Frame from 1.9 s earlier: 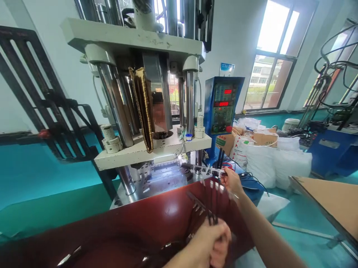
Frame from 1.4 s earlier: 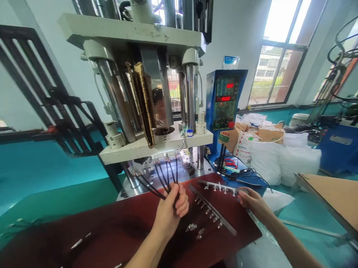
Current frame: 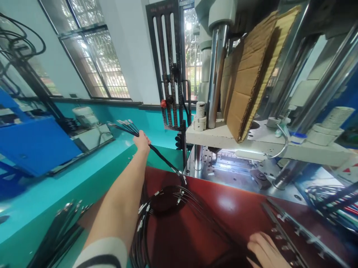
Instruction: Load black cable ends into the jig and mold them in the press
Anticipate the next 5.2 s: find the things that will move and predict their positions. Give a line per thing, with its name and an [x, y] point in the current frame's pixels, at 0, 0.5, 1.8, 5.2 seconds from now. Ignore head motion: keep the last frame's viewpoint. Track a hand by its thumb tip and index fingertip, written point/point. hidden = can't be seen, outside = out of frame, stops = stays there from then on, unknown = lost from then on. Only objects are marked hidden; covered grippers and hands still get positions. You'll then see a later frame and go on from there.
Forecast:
bundle of black cables: [156, 150] [140, 184] [194, 164] [194, 164]
bundle of black cables: [224, 232] [224, 232] [224, 232] [187, 192]
long metal jig bar: [282, 234] [282, 234] [303, 264] [229, 157]
left hand: [141, 131]/[144, 134] [149, 164]/[139, 160] [188, 218]/[196, 206] [168, 171]/[165, 171]

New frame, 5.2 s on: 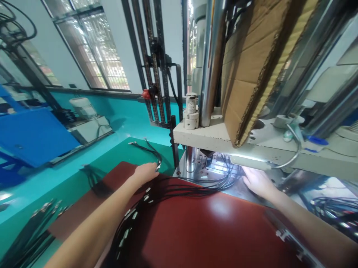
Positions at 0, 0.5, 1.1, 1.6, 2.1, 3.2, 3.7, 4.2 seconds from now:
bundle of black cables: [182, 191] [198, 190] [204, 192] [206, 190] [207, 191] [206, 189] [208, 189] [203, 190]
long metal jig bar: [227, 158] [229, 168] [232, 169] hidden hidden [233, 170] [233, 171] hidden
left hand: [156, 172]/[154, 171] [209, 198]/[206, 191] [221, 170]/[227, 167] [219, 168]/[228, 168] [221, 170]/[230, 169] [221, 169]/[229, 166] [222, 170]/[229, 166] [212, 170]/[225, 163]
right hand: [245, 174]/[240, 167] [246, 170]/[241, 168] [247, 172]/[243, 174] [246, 175]/[238, 168] [247, 176]/[238, 168] [250, 176]/[241, 166] [247, 177]/[241, 170] [239, 170]/[229, 165]

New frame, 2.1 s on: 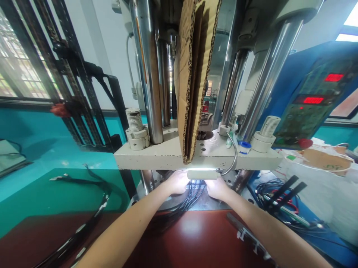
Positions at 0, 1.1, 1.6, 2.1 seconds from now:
left hand: [185, 182]/[193, 179] [185, 182]/[193, 176] [186, 183]/[193, 176] [176, 186]/[187, 175]
right hand: [208, 182]/[201, 176] [211, 181]/[203, 173] [209, 183]/[204, 177] [201, 178]/[192, 176]

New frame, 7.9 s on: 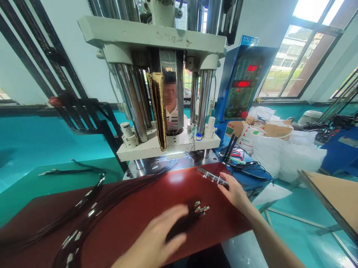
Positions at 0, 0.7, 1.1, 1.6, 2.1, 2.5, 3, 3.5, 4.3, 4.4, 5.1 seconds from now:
bundle of black cables: [185, 223] [185, 223] [185, 223] [185, 218] [179, 224] [180, 235] [178, 228] [173, 234] [176, 237] stops
long metal jig bar: [214, 178] [218, 174] [223, 181] [223, 181] [223, 181] [223, 181] [223, 181] [210, 187] [195, 187] stops
white plastic molding runner: [213, 179] [213, 172] [295, 212] hidden hidden hidden hidden hidden hidden hidden hidden
right hand: [222, 188]/[221, 183] [221, 169]/[219, 171] [285, 205]/[284, 200] [214, 192]/[207, 185] [266, 219]/[258, 210] [195, 196]/[187, 182] [219, 190]/[212, 179] [216, 201]/[215, 202] [200, 196]/[195, 190] stops

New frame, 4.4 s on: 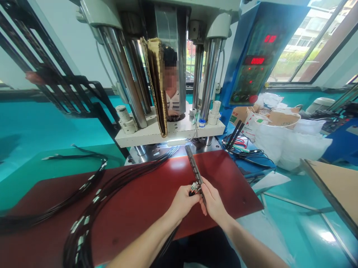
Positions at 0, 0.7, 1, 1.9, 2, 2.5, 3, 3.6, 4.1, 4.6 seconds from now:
bundle of black cables: [178, 220] [178, 221] [178, 220] [176, 219] [176, 219] [172, 219] [173, 218] [170, 220] [166, 221] [166, 221]
long metal jig bar: [196, 174] [199, 174] [196, 174] [195, 176] [195, 177] [194, 177] [192, 177] [191, 178] [186, 179] [186, 179]
left hand: [204, 194]/[203, 202] [202, 193]/[198, 194] [200, 190]/[194, 197] [198, 185]/[194, 190] [198, 186]/[195, 190] [189, 181]/[186, 185] [192, 179]/[187, 185] [187, 176]/[184, 182] [186, 178]/[180, 184] [181, 175]/[175, 181]
right hand: [203, 183]/[197, 177] [205, 183]/[198, 177] [204, 183]/[197, 178] [202, 184]/[196, 178] [202, 184]/[196, 178] [201, 185]/[195, 179] [200, 185]/[194, 179] [199, 185]/[194, 178] stops

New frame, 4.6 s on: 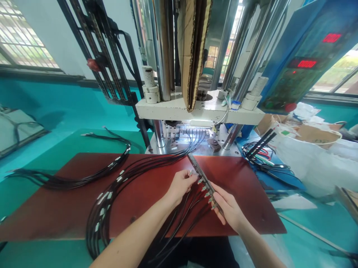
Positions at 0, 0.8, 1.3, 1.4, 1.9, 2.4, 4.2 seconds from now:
bundle of black cables: [148, 162] [148, 162] [148, 162] [148, 162] [148, 162] [148, 162] [159, 163]
bundle of black cables: [182, 217] [181, 216] [179, 216] [179, 215] [181, 215] [187, 210] hidden
long metal jig bar: [205, 181] [204, 182] [202, 182] [202, 182] [200, 180] [207, 182] [201, 174]
left hand: [200, 175]/[192, 180] [194, 174]/[188, 178] [192, 171]/[189, 177] [191, 170]/[190, 177] [192, 172]/[188, 177] [188, 158]/[187, 162] [187, 151]/[188, 150]

